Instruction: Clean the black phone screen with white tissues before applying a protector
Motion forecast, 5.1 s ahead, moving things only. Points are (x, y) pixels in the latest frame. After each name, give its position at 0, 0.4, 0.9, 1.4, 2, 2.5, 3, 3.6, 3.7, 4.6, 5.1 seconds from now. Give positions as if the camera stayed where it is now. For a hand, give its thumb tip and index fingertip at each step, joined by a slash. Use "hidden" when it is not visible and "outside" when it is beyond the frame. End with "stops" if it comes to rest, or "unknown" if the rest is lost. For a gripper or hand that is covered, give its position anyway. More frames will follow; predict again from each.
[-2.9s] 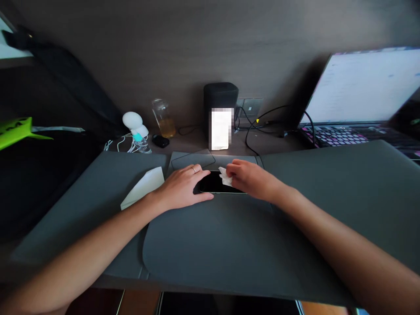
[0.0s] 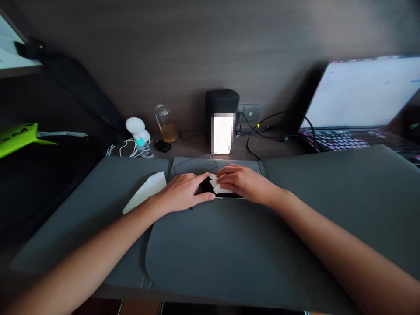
crumpled white tissue: (217, 184) (224, 185) (239, 183) (235, 186) (214, 191) (217, 186) (217, 180) (200, 189) (203, 190) (205, 189) (218, 186)
right hand: (220, 186)/(218, 190) (228, 186)/(228, 190) (237, 184)/(238, 187) (231, 186)/(232, 189) (220, 188)/(219, 192) (220, 186)/(219, 189) (216, 180)/(216, 184) (207, 190)/(207, 195) (211, 194)/(210, 199) (209, 190)/(212, 196) (216, 187)/(217, 191)

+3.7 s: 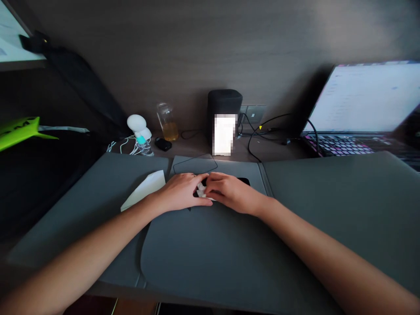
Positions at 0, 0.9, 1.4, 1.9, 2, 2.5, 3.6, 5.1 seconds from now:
crumpled white tissue: (201, 190) (203, 189) (217, 187) (220, 181) (214, 177) (208, 186) (231, 195) (220, 190)
right hand: (209, 194)/(208, 199) (208, 191)/(211, 197) (215, 187)/(216, 192) (218, 182)/(218, 186) (214, 181)/(215, 185) (214, 187)/(212, 188) (232, 191)/(233, 194) (224, 187)/(223, 190)

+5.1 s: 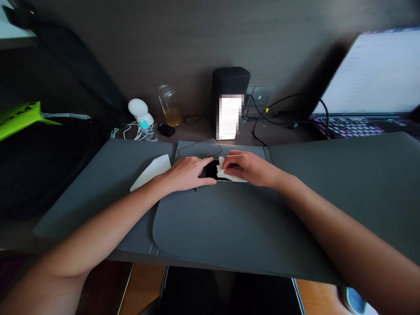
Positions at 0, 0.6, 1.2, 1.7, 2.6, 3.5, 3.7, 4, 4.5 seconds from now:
crumpled white tissue: (226, 172) (210, 171) (213, 166) (208, 171) (228, 172) (229, 169) (243, 172) (240, 163) (240, 168)
right hand: (230, 169)/(229, 172) (214, 173)/(209, 176) (217, 168)/(210, 170) (216, 173)/(212, 176) (234, 169)/(232, 174) (237, 168)/(234, 171) (243, 169)/(242, 173) (241, 164)/(241, 167) (237, 166)/(237, 170)

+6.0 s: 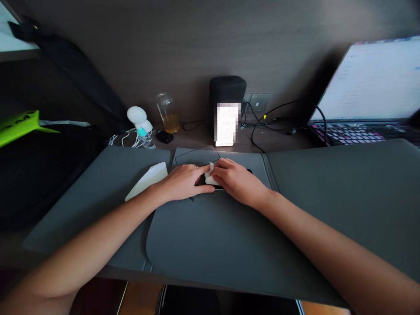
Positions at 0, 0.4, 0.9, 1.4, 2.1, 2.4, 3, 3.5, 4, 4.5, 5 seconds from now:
crumpled white tissue: (210, 177) (208, 180) (225, 181) (235, 173) (228, 179) (237, 173) (221, 174) (207, 178) (208, 177) (213, 176) (208, 179)
right hand: (212, 178)/(210, 182) (216, 180)/(217, 187) (233, 176)/(233, 181) (239, 174)/(238, 178) (233, 175)/(233, 181) (236, 172)/(237, 176) (227, 172)/(225, 176) (211, 175)/(210, 179) (211, 179)/(211, 184) (214, 177)/(215, 183) (213, 184)/(215, 188)

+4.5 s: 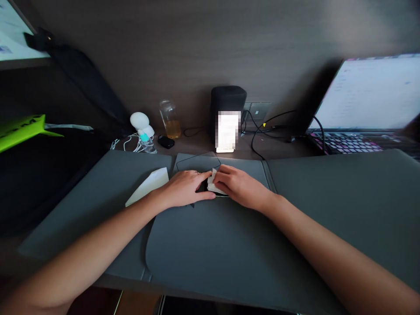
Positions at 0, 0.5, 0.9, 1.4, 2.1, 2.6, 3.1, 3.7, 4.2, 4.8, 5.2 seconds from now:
crumpled white tissue: (213, 183) (209, 185) (209, 186) (216, 187) (243, 183) (237, 187) (229, 181) (209, 183) (208, 187) (204, 186) (203, 188)
left hand: (214, 194)/(212, 177) (215, 194)/(212, 176) (215, 194)/(211, 175) (214, 194)/(212, 173) (213, 194)/(212, 173) (213, 193)/(212, 173) (213, 194)/(212, 173) (215, 194)/(212, 176) (214, 197)/(211, 177) (214, 196)/(207, 185) (214, 198)/(208, 185)
right hand: (215, 183)/(215, 189) (214, 191)/(215, 194) (214, 191)/(216, 195) (221, 190)/(222, 194) (243, 182)/(244, 185) (238, 186)/(241, 189) (228, 183)/(228, 188) (215, 185)/(216, 190) (212, 188)/(212, 193) (208, 186)/(210, 193) (206, 189)/(209, 196)

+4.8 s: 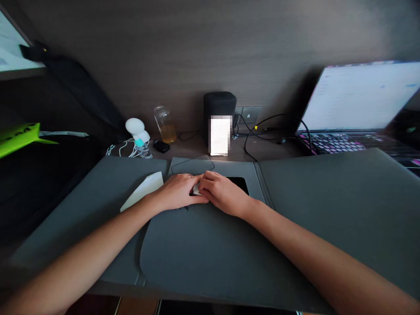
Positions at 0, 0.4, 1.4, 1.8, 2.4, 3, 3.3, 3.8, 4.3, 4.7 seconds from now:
crumpled white tissue: (197, 188) (196, 191) (207, 185) (229, 191) (208, 188) (205, 182) (196, 190) (232, 180) (218, 186) (198, 185)
left hand: (206, 198)/(201, 188) (207, 199)/(201, 187) (205, 196)/(203, 174) (206, 196)/(204, 174) (206, 197)/(205, 176) (207, 197)/(205, 181) (207, 198)/(202, 186) (206, 197)/(205, 175) (206, 196)/(205, 177) (209, 191)/(204, 184)
right hand: (201, 188)/(203, 195) (199, 191)/(202, 198) (212, 184)/(212, 188) (229, 192)/(229, 195) (215, 186)/(215, 190) (207, 181)/(207, 185) (203, 189)/(206, 197) (230, 179)/(231, 184) (220, 187)/(223, 191) (206, 187)/(205, 193)

